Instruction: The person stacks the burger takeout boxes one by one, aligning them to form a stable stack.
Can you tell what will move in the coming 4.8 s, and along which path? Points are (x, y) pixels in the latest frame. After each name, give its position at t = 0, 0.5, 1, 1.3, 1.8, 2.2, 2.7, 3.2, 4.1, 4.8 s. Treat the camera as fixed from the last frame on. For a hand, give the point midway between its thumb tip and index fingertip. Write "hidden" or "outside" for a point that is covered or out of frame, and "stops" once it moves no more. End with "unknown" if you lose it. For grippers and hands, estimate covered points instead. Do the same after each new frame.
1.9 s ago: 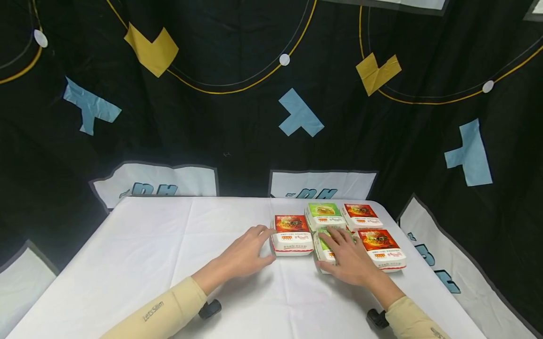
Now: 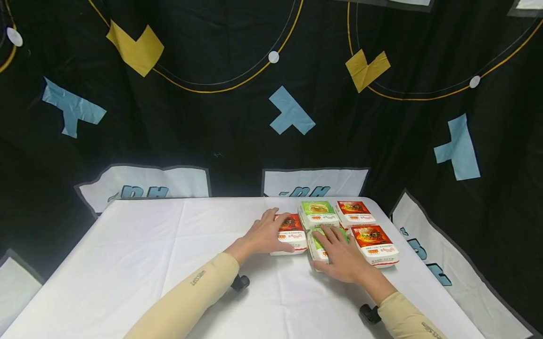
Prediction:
red and white burger box: (287, 233) (286, 233) (286, 234) (284, 234) (278, 235) (273, 234) (267, 234) (262, 234) (253, 235) (250, 235)
left hand: (286, 230) (286, 231) (285, 233) (284, 234) (276, 235) (271, 235) (265, 234) (260, 235) (250, 235) (248, 236)

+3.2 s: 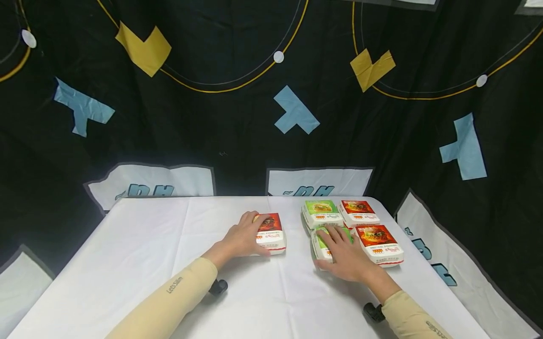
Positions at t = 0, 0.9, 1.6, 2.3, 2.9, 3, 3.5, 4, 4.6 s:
red and white burger box: (266, 233) (257, 234) stops
green and white burger box: (333, 247) (333, 247) (333, 247) (333, 248) (332, 248) (332, 248) (326, 247) (317, 244) (305, 239)
left hand: (264, 233) (254, 234) stops
right hand: (308, 244) (308, 244) (308, 245) (312, 252) (313, 252) (313, 252) (307, 251) (300, 248) (288, 242)

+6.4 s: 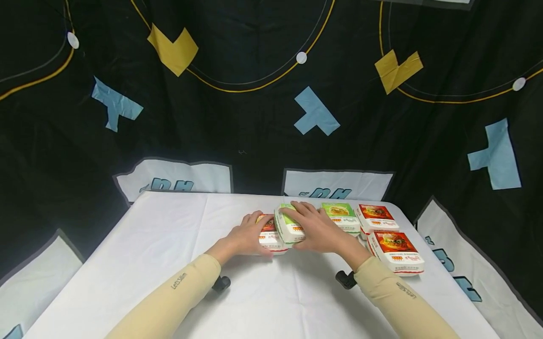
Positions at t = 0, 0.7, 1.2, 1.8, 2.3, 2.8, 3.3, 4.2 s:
green and white burger box: (294, 224) (291, 223) (289, 221) (287, 220) (284, 220) stops
right hand: (280, 227) (275, 224) (277, 223) (274, 223) stops

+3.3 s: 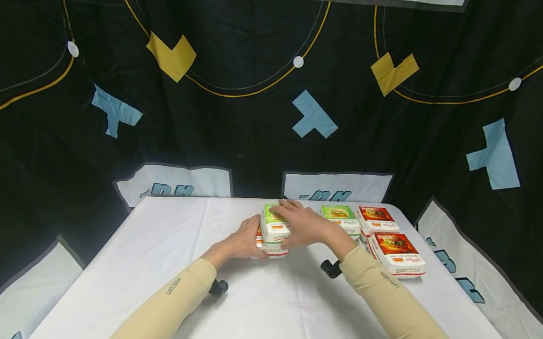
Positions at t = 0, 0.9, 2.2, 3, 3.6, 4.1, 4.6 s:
green and white burger box: (280, 223) (280, 224) (273, 222) (272, 222) stops
right hand: (268, 227) (270, 224) (262, 223) (261, 225) (257, 224) stops

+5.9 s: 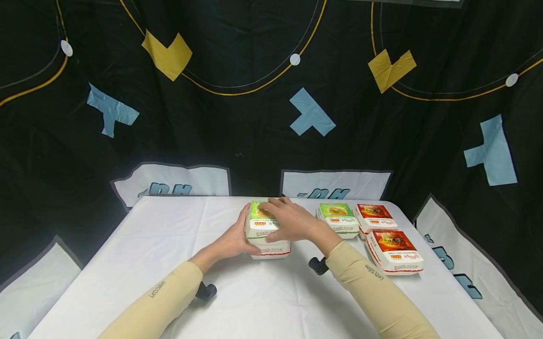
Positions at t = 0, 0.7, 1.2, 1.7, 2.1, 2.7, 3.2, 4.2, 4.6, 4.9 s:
right hand: (255, 223) (255, 223) (256, 224) (263, 224) (273, 224) (291, 227) (304, 227) (337, 236) (347, 239) (354, 241)

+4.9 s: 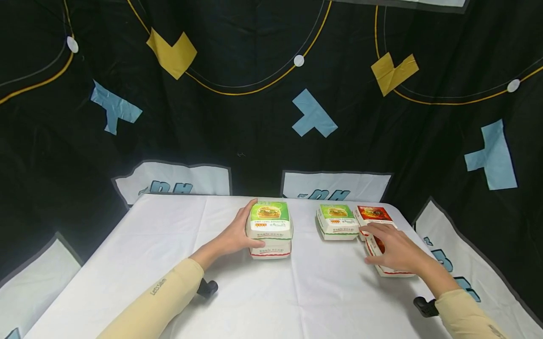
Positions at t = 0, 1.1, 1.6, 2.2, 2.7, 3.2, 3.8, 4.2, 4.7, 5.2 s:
red and white burger box: (396, 253) (395, 253) (395, 253) (396, 254) (395, 255) (395, 255) (392, 255) (389, 254) (384, 252) (378, 249)
right hand: (354, 243) (368, 250) (369, 252) (373, 256) (372, 256) (371, 255) (370, 254) (368, 253) (364, 250) (359, 246)

